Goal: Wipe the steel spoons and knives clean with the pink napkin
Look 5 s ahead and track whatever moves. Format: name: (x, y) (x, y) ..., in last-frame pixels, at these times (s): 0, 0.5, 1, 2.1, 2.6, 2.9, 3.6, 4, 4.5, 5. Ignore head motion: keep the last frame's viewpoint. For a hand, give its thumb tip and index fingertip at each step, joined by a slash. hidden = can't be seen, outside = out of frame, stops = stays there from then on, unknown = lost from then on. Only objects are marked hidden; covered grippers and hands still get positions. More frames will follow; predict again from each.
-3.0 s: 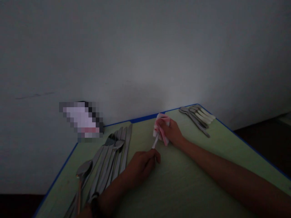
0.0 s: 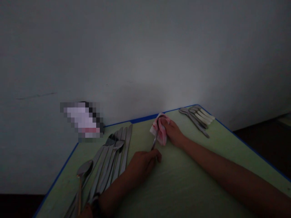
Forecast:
left hand: (154, 159)/(158, 164) (153, 161)/(157, 168) (150, 161)/(153, 169) (152, 159)/(156, 168) (153, 151)/(154, 151) (153, 147)/(153, 158) (153, 145)/(155, 153) (154, 145)/(156, 155) (149, 142)/(150, 153) (152, 145)/(157, 149)
right hand: (162, 119)/(158, 125) (157, 123)/(157, 129) (164, 118)/(160, 125) (162, 117)/(158, 124) (162, 118)/(159, 122) (165, 116)/(162, 121) (158, 123)/(154, 129) (162, 118)/(158, 122) (162, 118)/(161, 120) (167, 116)/(163, 118)

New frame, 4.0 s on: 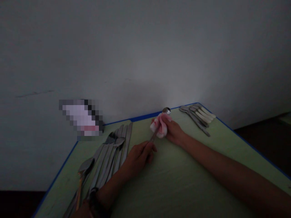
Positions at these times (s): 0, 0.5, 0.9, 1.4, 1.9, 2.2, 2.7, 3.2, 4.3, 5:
left hand: (154, 143)/(156, 153) (149, 141)/(150, 152) (152, 143)/(157, 148) stops
right hand: (162, 116)/(158, 121) (163, 117)/(161, 119) (167, 114)/(163, 117) (161, 119)/(161, 117) (161, 118)/(159, 121) (163, 115)/(160, 119) (164, 115)/(160, 121) (162, 116)/(159, 118) (165, 114)/(161, 116) (161, 118)/(158, 122)

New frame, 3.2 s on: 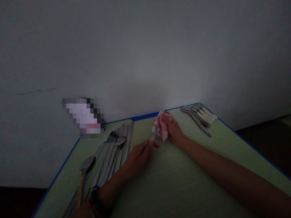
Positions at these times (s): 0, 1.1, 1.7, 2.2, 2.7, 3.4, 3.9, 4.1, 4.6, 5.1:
pink and white napkin: (162, 125) (165, 124) (160, 127) (165, 123) (160, 129) (162, 126) (155, 135) (160, 126) (162, 127) (161, 129)
steel spoon: (155, 134) (155, 134) (154, 134) (156, 135) (156, 135) (158, 132) (154, 132) (159, 134) (155, 141) (154, 138)
left hand: (153, 143)/(158, 148) (153, 143)/(157, 149) (153, 143)/(157, 148) (153, 144)/(156, 154) (154, 144)/(157, 151) (154, 145)/(155, 155) (155, 144)/(153, 156) (156, 146)/(154, 159) (152, 158)/(155, 160) (154, 149)/(158, 151)
right hand: (163, 116)/(160, 118) (167, 114)/(163, 116) (162, 118)/(159, 122) (168, 113)/(162, 119) (163, 118)/(158, 124) (164, 117)/(160, 121) (155, 125)/(151, 133) (167, 115)/(161, 120) (164, 118)/(162, 118) (161, 120)/(158, 121)

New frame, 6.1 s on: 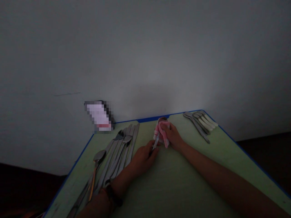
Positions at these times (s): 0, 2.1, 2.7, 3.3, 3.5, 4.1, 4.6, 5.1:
pink and white napkin: hidden hidden (165, 130) (159, 133) (160, 133) (165, 128) (162, 132) (164, 129)
left hand: (158, 149)/(160, 145) (156, 147)/(159, 145) (155, 147)/(159, 146) (156, 146)/(157, 149) (156, 146)/(157, 149) (159, 152)/(155, 163) (158, 151)/(154, 161) (160, 155)/(154, 164)

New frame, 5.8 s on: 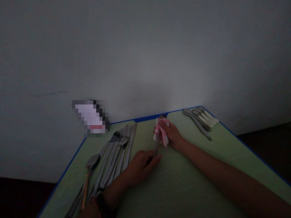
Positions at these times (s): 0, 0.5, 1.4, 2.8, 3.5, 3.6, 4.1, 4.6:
pink and white napkin: (161, 131) (161, 132) (161, 132) (168, 124) (159, 133) (160, 133) (164, 126) (163, 126)
left hand: (160, 157)/(154, 167) (161, 158)/(154, 167) (160, 156)/(155, 168) (155, 154)/(149, 169) stops
right hand: (161, 121)/(158, 126) (161, 121)/(158, 126) (161, 121)/(158, 127) (170, 116)/(168, 115) (162, 122)/(158, 125) (161, 122)/(157, 126) (164, 119)/(163, 118) (165, 118)/(162, 117)

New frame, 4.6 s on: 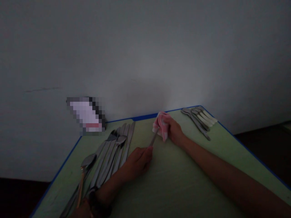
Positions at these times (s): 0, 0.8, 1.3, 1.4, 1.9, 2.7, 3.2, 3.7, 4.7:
pink and white napkin: (161, 125) (162, 125) (161, 127) (158, 130) (160, 127) (159, 132) (164, 126) (155, 138) (175, 149)
steel spoon: (154, 139) (156, 140) (155, 138) (154, 138) (156, 141) (155, 141) (156, 142) (154, 137) (149, 146)
left hand: (153, 153)/(148, 165) (156, 153)/(150, 168) (154, 151)/(148, 169) (154, 151)/(148, 168) (157, 155)/(150, 170) (155, 157)/(149, 171) (155, 155)/(146, 170) (155, 152)/(149, 167) (141, 135)/(142, 146)
right hand: (164, 117)/(161, 115) (164, 117)/(162, 119) (161, 120)/(157, 125) (160, 121)/(156, 127) (166, 116)/(160, 121) (160, 120)/(155, 130) (168, 115)/(161, 123) (162, 121)/(153, 133) (162, 152)/(165, 156)

